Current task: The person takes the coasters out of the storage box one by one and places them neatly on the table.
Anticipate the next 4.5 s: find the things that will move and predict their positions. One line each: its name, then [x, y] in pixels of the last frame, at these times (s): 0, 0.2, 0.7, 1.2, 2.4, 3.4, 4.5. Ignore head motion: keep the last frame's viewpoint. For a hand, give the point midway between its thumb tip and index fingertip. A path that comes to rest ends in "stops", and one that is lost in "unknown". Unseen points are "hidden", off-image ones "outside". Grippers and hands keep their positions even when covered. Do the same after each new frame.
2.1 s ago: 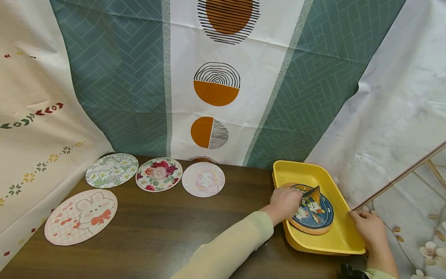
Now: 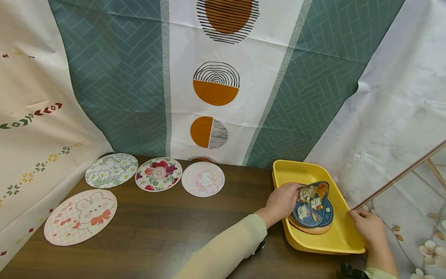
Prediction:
blue cartoon coaster with red and orange checks: [311, 203] [310, 201] [305, 197] [292, 188] [261, 182] [226, 186] [183, 197]
left hand: [299, 190] [297, 188] [288, 183] [273, 180] [241, 175] [205, 178] [163, 187]

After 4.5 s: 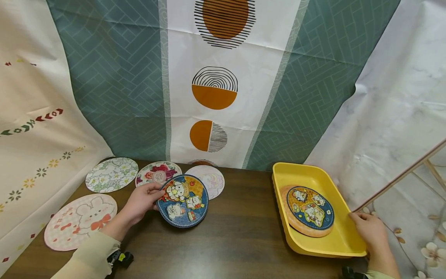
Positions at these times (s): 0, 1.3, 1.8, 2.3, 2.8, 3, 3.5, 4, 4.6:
blue cartoon coaster with red and orange checks: [183, 201] [147, 220] [145, 223] stops
left hand: [163, 190] [129, 206] [124, 212] [121, 216] [117, 218] [117, 218] [116, 219] [118, 216] [142, 201]

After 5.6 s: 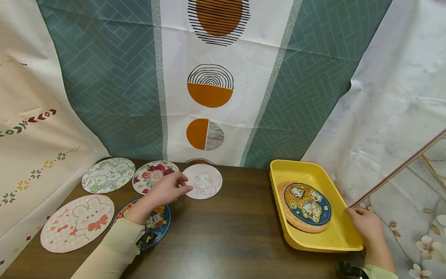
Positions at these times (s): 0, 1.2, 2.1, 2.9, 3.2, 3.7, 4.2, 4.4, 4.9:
left hand: [187, 186] [248, 189] [279, 197] [295, 204] [297, 205] [299, 209] stops

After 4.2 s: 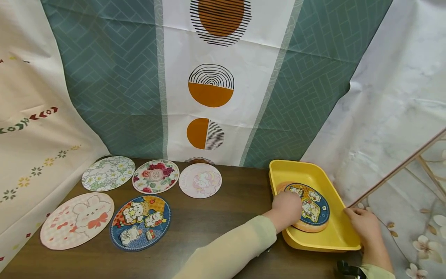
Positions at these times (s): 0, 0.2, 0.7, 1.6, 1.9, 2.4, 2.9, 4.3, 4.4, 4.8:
left hand: [296, 208] [294, 207] [296, 210] [294, 211] [293, 204] [295, 197] [297, 200] [299, 205] [300, 204] [301, 201]

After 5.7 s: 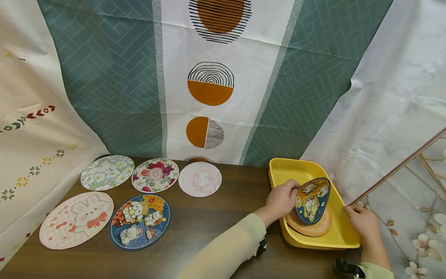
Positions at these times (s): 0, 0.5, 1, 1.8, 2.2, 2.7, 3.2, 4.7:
blue and yellow cartoon coaster with stars: [311, 201] [306, 199] [298, 199] [278, 197] [266, 197] [247, 202] [230, 208] [200, 223]
left hand: [297, 189] [289, 187] [278, 188] [256, 188] [243, 187] [225, 192] [208, 196] [182, 207]

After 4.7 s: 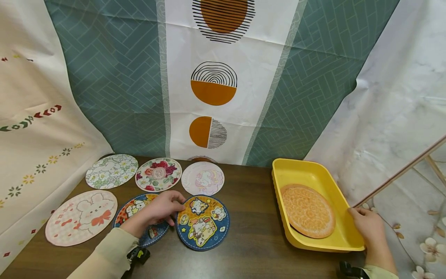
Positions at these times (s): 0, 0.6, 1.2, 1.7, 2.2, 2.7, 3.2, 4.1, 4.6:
left hand: [184, 207] [181, 212] [178, 214] [176, 215] [175, 216] [180, 211] [194, 202] [226, 193] [244, 189]

